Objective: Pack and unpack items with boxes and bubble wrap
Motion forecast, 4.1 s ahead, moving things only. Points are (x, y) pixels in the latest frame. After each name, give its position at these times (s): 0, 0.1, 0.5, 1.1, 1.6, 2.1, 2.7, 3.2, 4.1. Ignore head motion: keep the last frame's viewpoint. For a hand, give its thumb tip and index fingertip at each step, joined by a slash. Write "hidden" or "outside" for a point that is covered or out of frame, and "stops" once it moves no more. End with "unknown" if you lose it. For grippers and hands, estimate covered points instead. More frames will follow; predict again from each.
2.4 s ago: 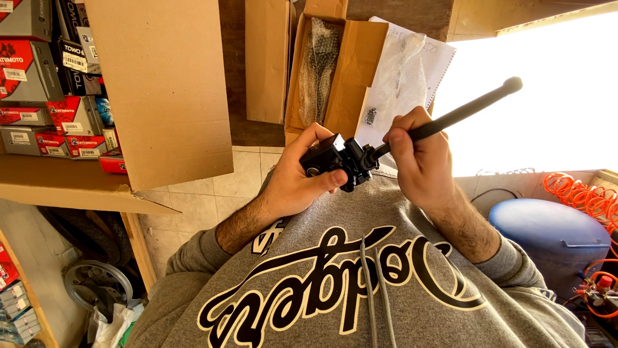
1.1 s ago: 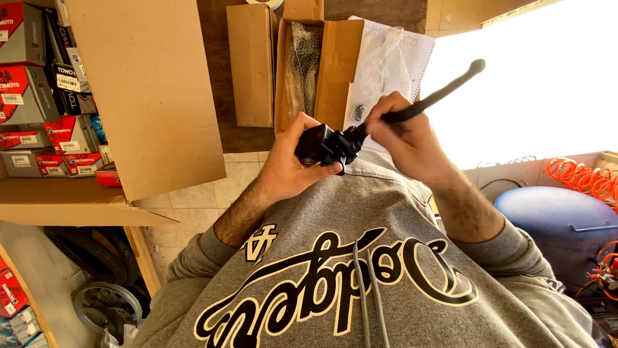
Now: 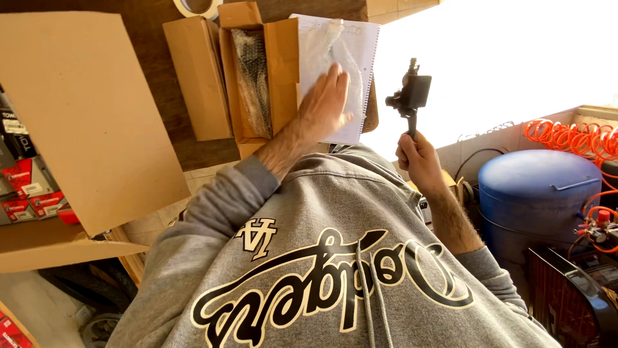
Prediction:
black brake lever with master cylinder: (410, 102) (408, 102) (406, 93) (395, 57) (421, 47) (406, 37) (395, 131) (365, 143) (361, 124)
clear bubble wrap bag: (340, 68) (340, 68) (339, 80) (344, 106) (347, 97) (344, 101) (350, 99) (353, 87) (357, 105)
left hand: (348, 116)/(347, 79) (338, 63)/(343, 28) (325, 56)/(341, 55) (336, 128)/(328, 88) (332, 93)/(321, 97) (328, 97)/(316, 100) (346, 91)/(326, 104) (359, 106)/(337, 122) (358, 135)/(341, 149)
right hand: (405, 135)/(400, 144) (399, 139)/(402, 152) (397, 136)/(400, 146) (358, 125)/(374, 113) (376, 112)/(391, 106) (371, 96)/(389, 97) (409, 172)/(402, 200) (386, 180)/(390, 203) (354, 136)/(356, 150)

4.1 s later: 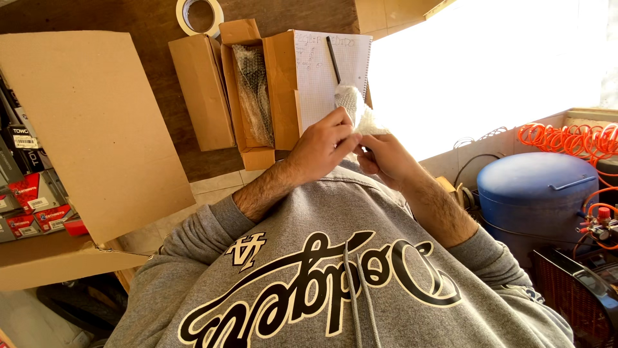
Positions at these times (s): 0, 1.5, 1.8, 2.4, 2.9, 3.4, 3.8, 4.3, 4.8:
black brake lever with master cylinder: (361, 126) (310, 87) (314, 114) (306, 111) (306, 107) (320, 104) (339, 98) (309, 98) (300, 98)
clear bubble wrap bag: (355, 111) (305, 76) (310, 105) (311, 111) (307, 107) (319, 100) (336, 88) (304, 86) (296, 85)
clear bubble wrap bag: (254, 95) (254, 95) (254, 95) (254, 95) (254, 95) (254, 95) (254, 95) (254, 95) (246, 78)
left hand: (360, 134)/(344, 149) (353, 104)/(328, 75) (311, 67)/(321, 76) (271, 43)/(289, 46) (262, 35)/(275, 71) (300, 29)/(313, 58) (305, 44)/(283, 18) (284, 135)/(284, 135) (270, 112)/(262, 119)
right hand: (355, 138)/(357, 151) (305, 152)/(320, 110) (332, 155)/(309, 133) (356, 92)/(309, 115) (348, 113)/(316, 147) (321, 145)/(322, 86) (343, 112)/(341, 78) (308, 107)/(310, 91) (301, 117)/(303, 105)

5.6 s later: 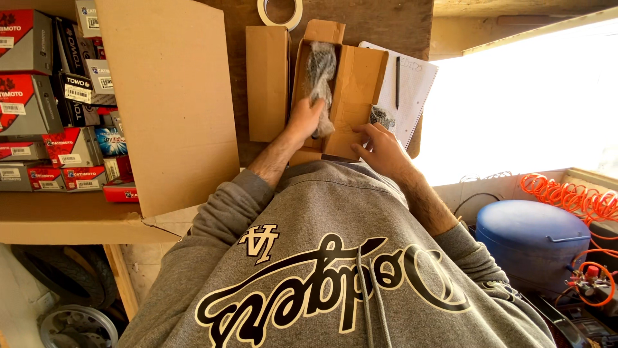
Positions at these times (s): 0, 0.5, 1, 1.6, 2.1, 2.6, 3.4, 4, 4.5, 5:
black brake lever with master cylinder: (321, 77) (369, 119) (412, 139) (421, 148) (411, 152) (417, 160) (387, 147) (403, 135) (415, 121) (401, 103)
clear bubble wrap bag: (321, 87) (360, 145) (410, 144) (420, 154) (403, 155) (411, 160) (381, 154) (391, 132) (399, 128) (399, 110)
left hand: (327, 103)/(328, 110) (324, 156)/(331, 151) (361, 147)/(359, 109) (364, 132)/(363, 121) (362, 161)/(358, 159) (395, 154)/(397, 142) (347, 163)/(334, 163) (356, 147)/(343, 152) (367, 140)/(352, 146) (347, 140)/(346, 147)
right hand: (355, 147)/(354, 130) (405, 109)/(391, 70) (435, 139)/(431, 125) (433, 142)/(429, 134) (429, 137)/(422, 127) (427, 141)/(421, 138) (414, 128)/(410, 131) (406, 121)/(411, 119) (426, 112)/(418, 113) (402, 125)/(431, 109)

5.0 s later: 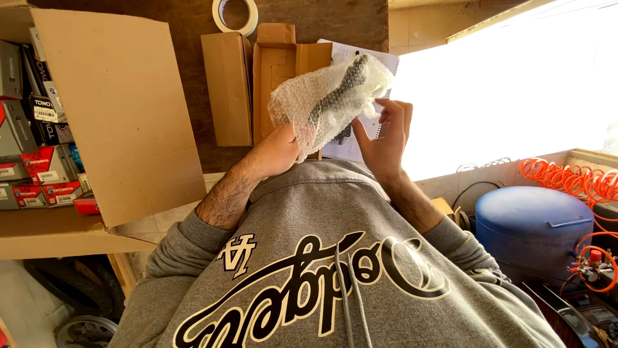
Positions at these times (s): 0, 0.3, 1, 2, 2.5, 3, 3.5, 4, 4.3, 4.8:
black brake lever with master cylinder: (336, 95) (336, 97) (329, 97) (340, 118) (354, 126) (320, 133) (389, 115) (344, 126) (316, 139) (313, 146)
clear bubble wrap bag: (326, 102) (326, 103) (324, 103) (341, 125) (362, 114) (330, 118) stops
left hand: (301, 137)/(303, 143) (305, 133)/(311, 134) (303, 128)/(302, 146) (312, 144)/(302, 155) (327, 145)/(315, 155) (276, 164)/(266, 176) (342, 164)/(346, 171) (305, 159)/(286, 84) (330, 163)/(298, 92) (304, 161)/(294, 101)
right hand: (354, 117)/(378, 99) (354, 109)/(358, 111) (366, 105)/(370, 108) (363, 123)/(371, 104) (364, 115)/(371, 103) (389, 126)/(390, 96) (352, 147)/(325, 130) (330, 165)/(349, 204) (322, 183)/(333, 204) (317, 185)/(331, 209)

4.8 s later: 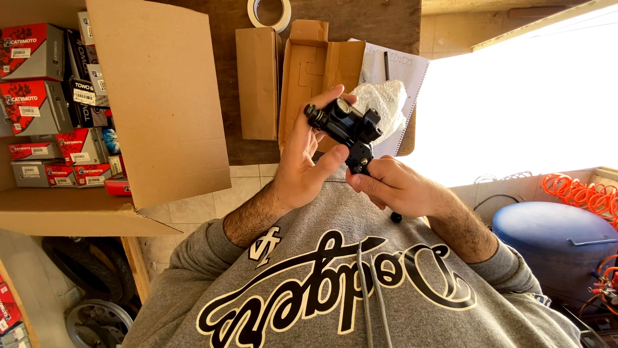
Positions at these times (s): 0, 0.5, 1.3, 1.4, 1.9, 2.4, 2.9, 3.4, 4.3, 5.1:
black brake lever with master cylinder: (352, 138) (354, 144) (359, 145) (355, 147) (369, 171) (368, 170) (364, 165) (367, 165) (354, 157) (387, 153)
left hand: (347, 152)/(339, 92) (305, 124)/(318, 114) (335, 152)/(329, 109) (329, 151)/(327, 113) (348, 186)/(350, 150) (354, 176)/(354, 165) (345, 164)/(349, 157) (348, 167)/(349, 157) (339, 174)/(339, 152) (357, 118)/(353, 117)
right hand: (351, 179)/(362, 203) (348, 174)/(372, 197) (403, 168)/(417, 155) (422, 172)/(432, 159) (404, 149)/(406, 150) (384, 150)/(384, 144) (389, 142)/(383, 138) (393, 140)/(389, 137) (470, 155)/(450, 154) (407, 193)/(406, 209)

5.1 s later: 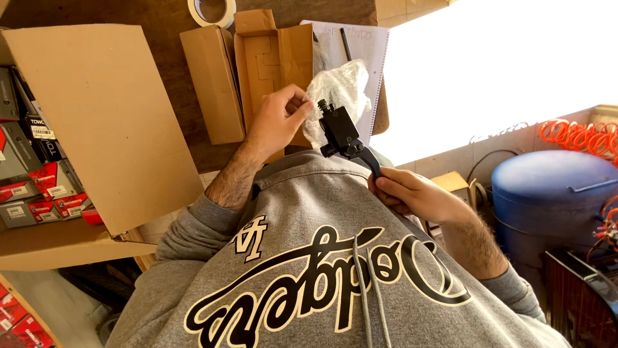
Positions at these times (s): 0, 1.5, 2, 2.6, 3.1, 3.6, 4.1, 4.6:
black brake lever with master cylinder: (348, 140) (368, 118) (368, 101) (421, 115) (369, 105) (330, 123) (319, 111) (328, 105)
clear bubble wrap bag: (338, 97) (370, 103) (366, 101) (412, 115) (365, 51) (321, 101) (312, 98) (327, 91)
left hand: (313, 108)/(310, 106) (369, 129)/(363, 134) (346, 88)/(346, 99) (363, 91)/(366, 103) (289, 78)/(231, 1) (313, 36)/(320, 67) (269, 36)/(286, 52) (362, 180)/(345, 155)
right hand: (374, 178)/(375, 195) (369, 142)/(369, 143) (365, 148)/(373, 122) (413, 109)/(476, 46) (331, 126)/(344, 94) (352, 125)/(320, 122) (358, 82)/(329, 94) (353, 82)/(323, 107)

